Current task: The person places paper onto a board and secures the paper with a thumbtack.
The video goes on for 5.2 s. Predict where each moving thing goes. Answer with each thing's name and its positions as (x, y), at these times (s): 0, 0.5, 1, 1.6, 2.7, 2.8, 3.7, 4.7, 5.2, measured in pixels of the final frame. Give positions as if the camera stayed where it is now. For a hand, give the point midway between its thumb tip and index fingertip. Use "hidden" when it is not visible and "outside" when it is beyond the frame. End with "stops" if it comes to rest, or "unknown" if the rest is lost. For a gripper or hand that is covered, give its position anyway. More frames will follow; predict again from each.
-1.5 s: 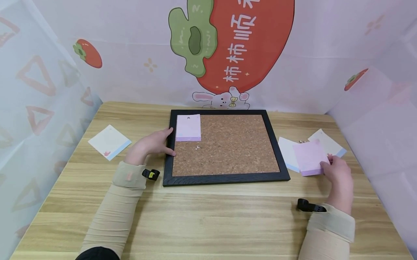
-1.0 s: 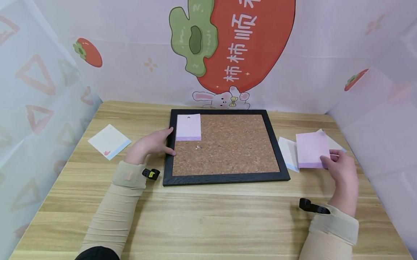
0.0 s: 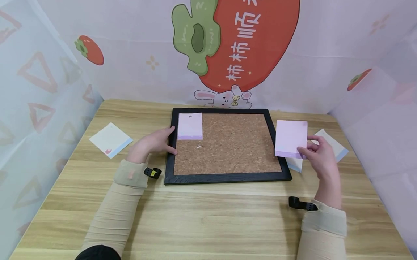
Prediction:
pink note paper with purple strip: (291, 139) (277, 137) (259, 133) (242, 129) (223, 125) (222, 125) (217, 126) stops
right hand: (300, 143) (286, 141) (268, 136) (250, 128) (230, 125) (229, 125) (225, 124) (218, 128) (217, 129)

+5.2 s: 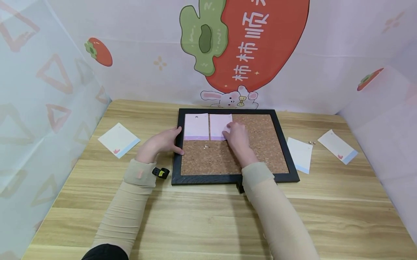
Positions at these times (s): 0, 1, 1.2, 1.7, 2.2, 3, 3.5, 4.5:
small metal thumbtack: hidden hidden hidden hidden (162, 142) (162, 142) (163, 142) (166, 132)
left hand: (179, 139) (179, 139) (179, 139) (179, 137) (168, 124) (158, 142) (159, 143) (162, 132)

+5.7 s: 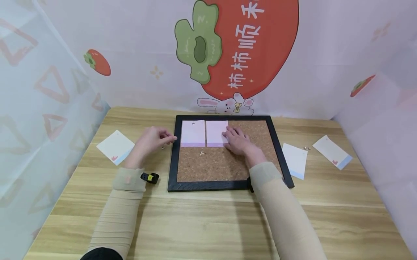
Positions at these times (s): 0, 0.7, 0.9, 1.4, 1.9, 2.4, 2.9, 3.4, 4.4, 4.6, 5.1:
small metal thumbtack: (176, 139) (188, 141) (191, 142) (198, 138) (204, 136) (210, 131) (214, 127) (215, 125) stops
left hand: (171, 140) (183, 141) (187, 142) (194, 137) (201, 136) (207, 132) (210, 127) (212, 125) (214, 122) stops

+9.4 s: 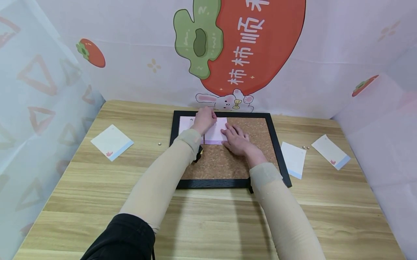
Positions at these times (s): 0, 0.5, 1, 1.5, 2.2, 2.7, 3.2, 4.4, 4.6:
left hand: (212, 119) (212, 119) (207, 121) (193, 121) (155, 125) (125, 132) (107, 138) (106, 142) (107, 142)

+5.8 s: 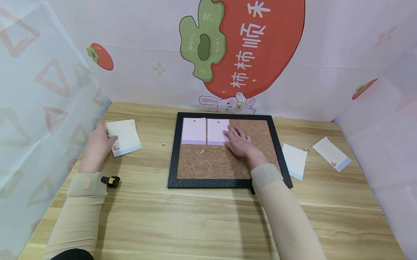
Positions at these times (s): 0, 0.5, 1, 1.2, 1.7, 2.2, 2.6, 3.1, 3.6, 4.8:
white note paper with blue strip: (124, 137) (134, 124) (168, 129) (176, 132) (191, 149) (191, 152) (192, 157) (192, 160) stops
left hand: (105, 126) (116, 120) (152, 119) (162, 120) (181, 135) (183, 141) (184, 145) (184, 149) stops

